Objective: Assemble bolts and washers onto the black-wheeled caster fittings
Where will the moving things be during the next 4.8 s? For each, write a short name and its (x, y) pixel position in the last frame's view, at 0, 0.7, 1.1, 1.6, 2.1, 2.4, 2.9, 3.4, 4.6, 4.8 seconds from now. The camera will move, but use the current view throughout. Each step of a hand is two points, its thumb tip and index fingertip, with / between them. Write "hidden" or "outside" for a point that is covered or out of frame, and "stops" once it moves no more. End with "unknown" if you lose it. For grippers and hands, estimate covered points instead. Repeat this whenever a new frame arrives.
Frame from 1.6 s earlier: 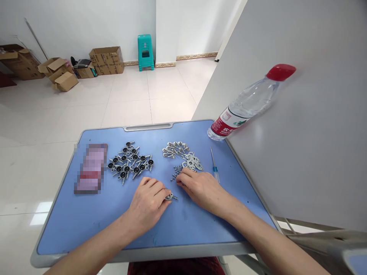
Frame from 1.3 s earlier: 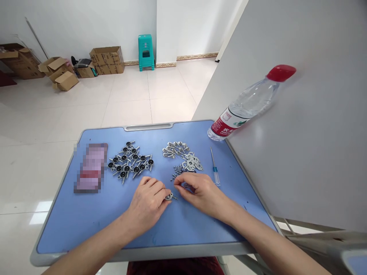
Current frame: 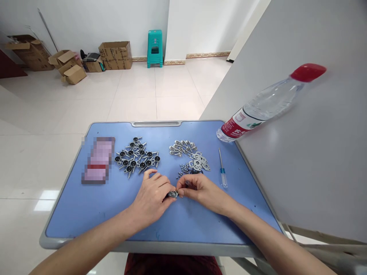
right hand: (179, 192)/(179, 195) (178, 191)/(178, 193) (175, 188)/(178, 188) (182, 191)/(176, 193) (182, 191)/(178, 196) (180, 190)/(178, 194) (180, 191)/(177, 193) (187, 187)/(184, 190) (187, 183)/(184, 187) (186, 186)/(182, 190)

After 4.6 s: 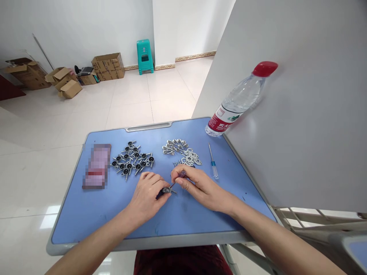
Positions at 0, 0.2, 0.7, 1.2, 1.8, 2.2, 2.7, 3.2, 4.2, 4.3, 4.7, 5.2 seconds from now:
small screwdriver with purple handle: (179, 177) (179, 178) (174, 180) (172, 183) (171, 184) (170, 185) (170, 184) (174, 170) (180, 185) (178, 186) stops
right hand: (176, 178)/(174, 182) (175, 180)/(173, 184) (172, 183)/(160, 173) (173, 181)/(164, 176) (174, 185)/(161, 179) (175, 187)/(160, 178) (174, 186)/(162, 179) (172, 171)/(164, 163) (174, 184)/(166, 181) (175, 187)/(171, 187) (172, 186)/(162, 179) (173, 182)/(170, 179)

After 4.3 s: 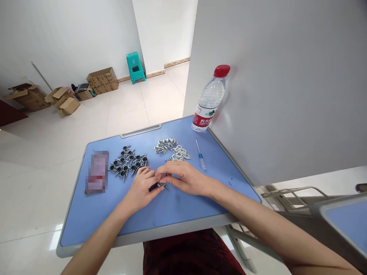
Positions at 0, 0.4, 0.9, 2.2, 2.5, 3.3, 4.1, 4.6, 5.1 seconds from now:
small screwdriver with purple handle: (163, 177) (163, 177) (163, 177) (163, 176) (162, 178) (170, 165) (186, 195) (176, 182) (165, 168)
right hand: (161, 178)/(158, 179) (159, 179)/(152, 174) (160, 175)/(159, 174) (159, 176)/(154, 171) (160, 177)/(153, 173) (166, 160)/(165, 156) (166, 182)/(166, 181) (166, 179)/(167, 181) (166, 163)/(158, 157)

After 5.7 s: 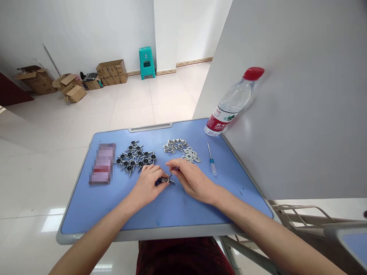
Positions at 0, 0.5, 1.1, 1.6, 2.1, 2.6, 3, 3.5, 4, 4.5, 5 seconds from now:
right hand: (174, 171)/(166, 168) (169, 172)/(162, 168) (169, 169)/(161, 163) (168, 170)/(161, 161) (170, 173)/(161, 169) (172, 173)/(160, 163) (171, 172)/(162, 165) (170, 173)/(161, 164) (176, 163)/(172, 156) (172, 167)/(168, 161) (170, 175)/(162, 171)

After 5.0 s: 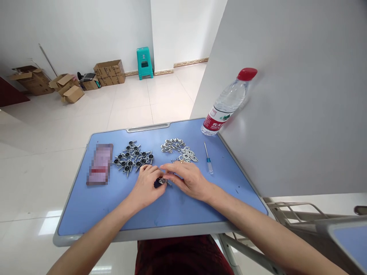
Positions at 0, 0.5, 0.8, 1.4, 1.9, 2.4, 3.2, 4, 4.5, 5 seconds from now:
small screwdriver with purple handle: (167, 174) (167, 175) (167, 176) (166, 175) (169, 173) (168, 171) (169, 170) (173, 172) (174, 172) (174, 169)
left hand: (163, 181)/(165, 182) (162, 181)/(163, 180) (162, 181)/(163, 181) (163, 182)/(164, 181) (163, 183)/(163, 181) (167, 184)/(164, 181) (168, 186)/(166, 183) (167, 182)/(169, 181) stops
right hand: (166, 175)/(159, 170) (168, 178)/(157, 175) (163, 178)/(166, 177) (169, 175)/(159, 172) (168, 173)/(164, 170) (169, 172)/(161, 170) (171, 169)/(163, 164) (176, 170)/(167, 171) (175, 172)/(170, 174) (171, 170)/(175, 171)

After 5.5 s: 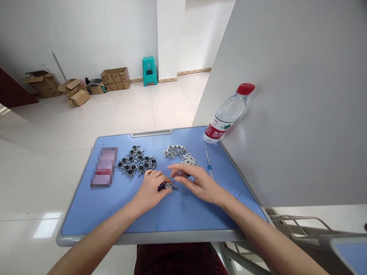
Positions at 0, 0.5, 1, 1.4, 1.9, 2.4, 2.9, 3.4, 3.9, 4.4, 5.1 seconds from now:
right hand: (176, 177)/(168, 170) (175, 175)/(172, 178) (177, 174)/(169, 169) (178, 174)/(170, 169) (175, 174)/(174, 174) (173, 174)/(176, 174) (174, 176)/(166, 169) (176, 174)/(172, 175) (176, 179)/(170, 179) (172, 181)/(163, 180) (168, 182)/(168, 185)

